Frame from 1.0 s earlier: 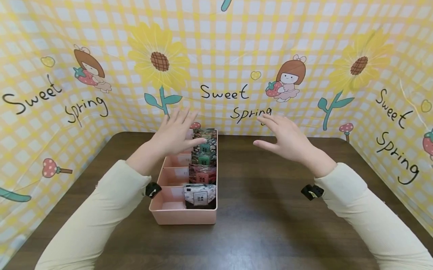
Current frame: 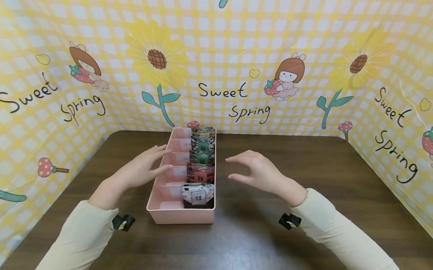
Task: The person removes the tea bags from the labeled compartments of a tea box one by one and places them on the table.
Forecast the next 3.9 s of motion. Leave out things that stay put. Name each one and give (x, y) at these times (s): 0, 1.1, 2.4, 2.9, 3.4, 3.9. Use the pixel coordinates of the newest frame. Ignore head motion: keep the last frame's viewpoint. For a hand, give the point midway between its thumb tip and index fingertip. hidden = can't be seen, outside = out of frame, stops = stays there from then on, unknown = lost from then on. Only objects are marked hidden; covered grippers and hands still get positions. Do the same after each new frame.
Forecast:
white and black tea bag: (198, 197) (198, 197) (198, 196) (198, 192) (201, 181) (210, 169)
left hand: (166, 158) (160, 172) stops
right hand: (221, 168) (206, 183) (203, 182) (205, 178) (210, 168) (221, 158)

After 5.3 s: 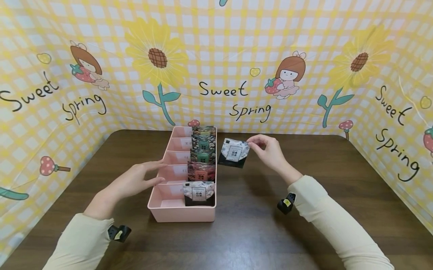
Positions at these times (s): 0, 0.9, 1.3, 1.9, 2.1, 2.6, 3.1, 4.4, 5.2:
right hand: (240, 143) (240, 141) (239, 140) (239, 141) (238, 142) (237, 141) (234, 143) (233, 143) (226, 139)

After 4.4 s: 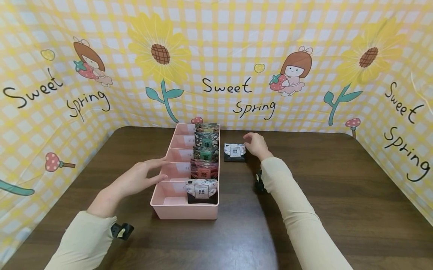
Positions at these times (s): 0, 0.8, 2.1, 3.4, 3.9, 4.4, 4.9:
white and black tea bag: (202, 192) (202, 192) (202, 192) (201, 191) (202, 184) (204, 175) (209, 169)
right hand: (237, 141) (229, 137) (213, 164) (205, 177) (208, 170) (213, 163) (217, 158)

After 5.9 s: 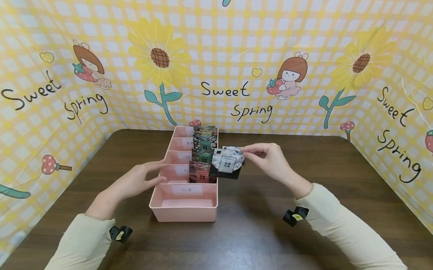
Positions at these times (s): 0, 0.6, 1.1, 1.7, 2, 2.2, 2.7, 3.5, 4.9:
white and black tea bag: (227, 164) (237, 160) (245, 157) (255, 153) (259, 152) stops
right hand: (234, 152) (243, 149) (251, 146) (259, 143) (262, 142) (263, 142) (265, 142) (263, 141) (261, 142)

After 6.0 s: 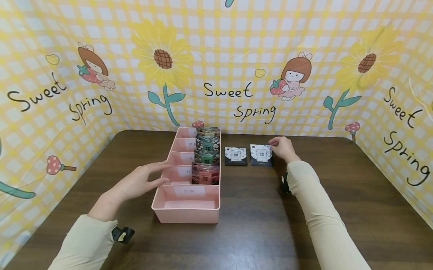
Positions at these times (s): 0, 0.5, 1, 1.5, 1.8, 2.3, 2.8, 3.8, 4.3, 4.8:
right hand: (262, 145) (262, 140) (256, 138) (248, 140) (239, 144) (223, 156) (213, 162) (208, 165) (208, 164) (209, 161)

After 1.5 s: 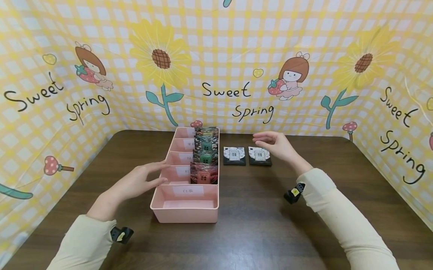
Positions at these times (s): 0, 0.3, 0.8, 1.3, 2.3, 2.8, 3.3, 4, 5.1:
red and black tea bag: (204, 175) (204, 175) (204, 175) (204, 175) (204, 175) (203, 174) (203, 171) (205, 163) (216, 156)
right hand: (247, 139) (238, 144) (221, 156) (212, 162) (206, 165) (207, 163) (207, 160) (211, 154) (225, 146)

